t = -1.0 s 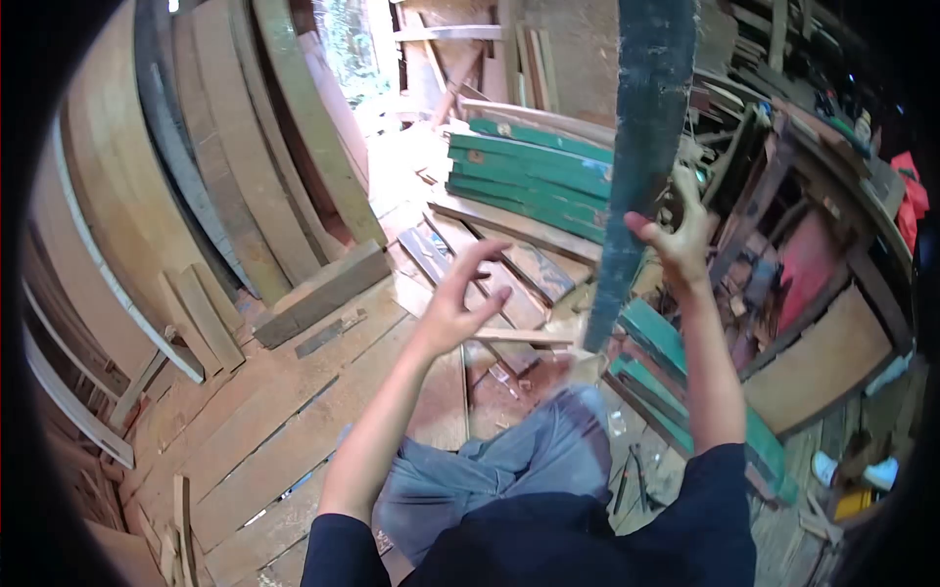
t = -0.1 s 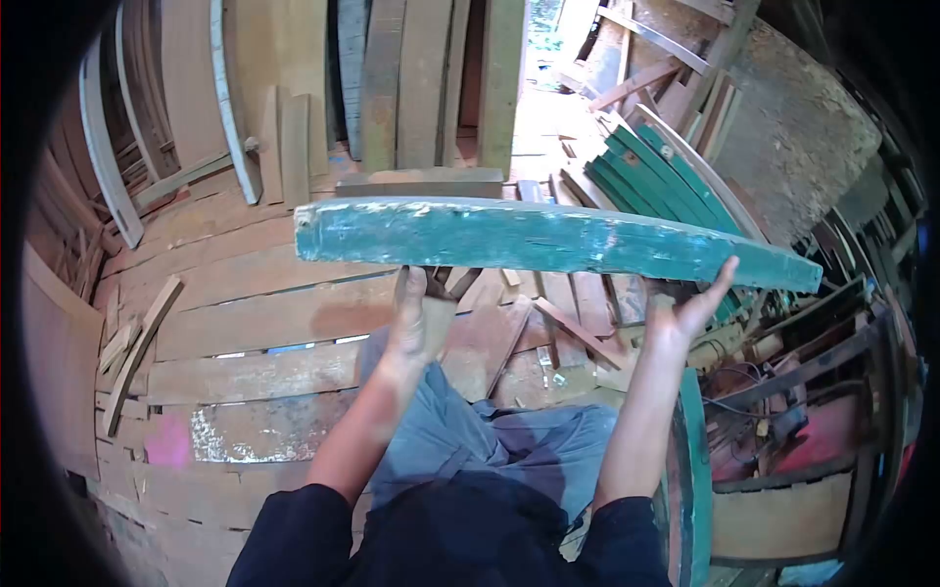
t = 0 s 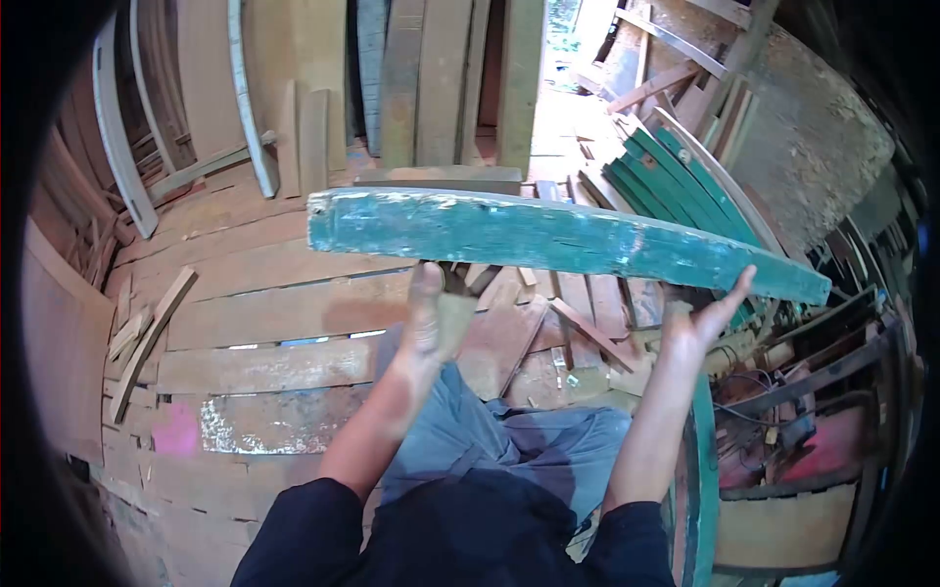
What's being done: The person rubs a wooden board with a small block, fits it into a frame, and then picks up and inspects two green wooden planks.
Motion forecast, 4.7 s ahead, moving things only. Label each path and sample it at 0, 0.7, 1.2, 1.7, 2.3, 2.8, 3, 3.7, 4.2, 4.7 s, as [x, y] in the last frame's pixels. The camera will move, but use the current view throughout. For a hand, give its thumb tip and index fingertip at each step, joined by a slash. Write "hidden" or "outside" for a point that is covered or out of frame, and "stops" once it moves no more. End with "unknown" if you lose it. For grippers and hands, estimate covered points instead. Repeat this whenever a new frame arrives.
curved green wooden plank with a chipped end: [566, 238] [560, 221] [551, 242] [561, 267] [562, 291] [550, 305] [584, 294] [577, 299] [568, 315] [583, 333]
left hand: [421, 269]/[456, 221] [412, 257]/[448, 196] [374, 258]/[446, 193] [413, 279]/[452, 233] [442, 315]/[462, 259] [430, 328]/[442, 259] [383, 293]/[404, 260] [337, 297]/[359, 265] [325, 302]/[345, 275] [360, 276]/[378, 263]
right hand: [756, 270]/[725, 246] [741, 285]/[710, 265] [733, 328]/[700, 287] [719, 338]/[698, 300] [704, 328]/[692, 293] [696, 333]/[685, 299] [697, 339]/[675, 293] [632, 338]/[598, 299] [607, 341]/[568, 304] [578, 355]/[592, 332]

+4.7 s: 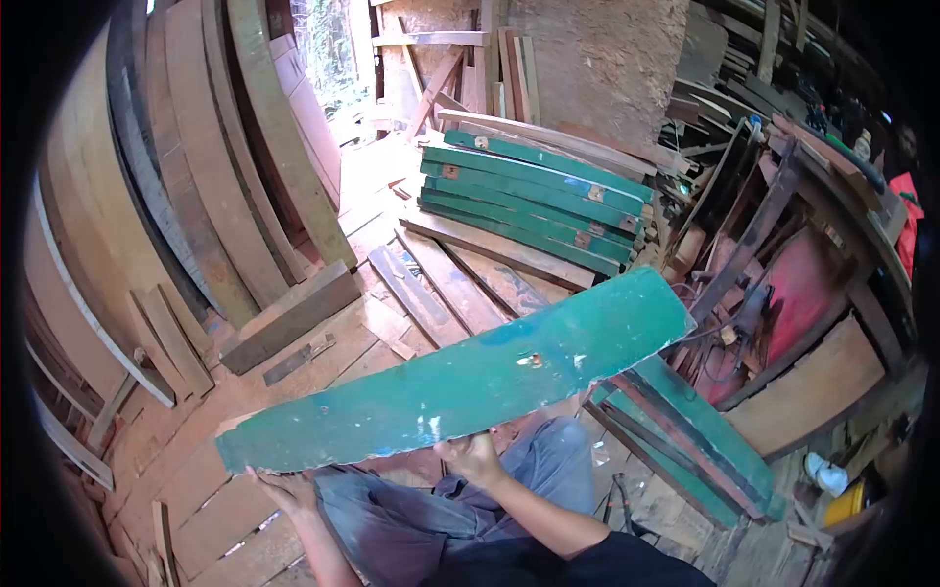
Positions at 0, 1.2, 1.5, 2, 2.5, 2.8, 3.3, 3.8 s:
curved green wooden plank with a chipped end: [470, 382] [538, 171] stops
left hand: [243, 467]/[254, 443] [446, 424]/[438, 401] [446, 425]/[438, 401] [438, 419]/[434, 396] [368, 421]/[368, 404] [369, 425]/[370, 409] [374, 426]/[376, 410] [376, 430]/[379, 416]
right hand: [432, 446]/[439, 411] [528, 136]/[531, 140] [552, 284]/[556, 271] [669, 424]/[695, 386] [619, 351]/[629, 348] [616, 344]/[619, 344] [747, 341]/[749, 341] [717, 399]/[728, 393]

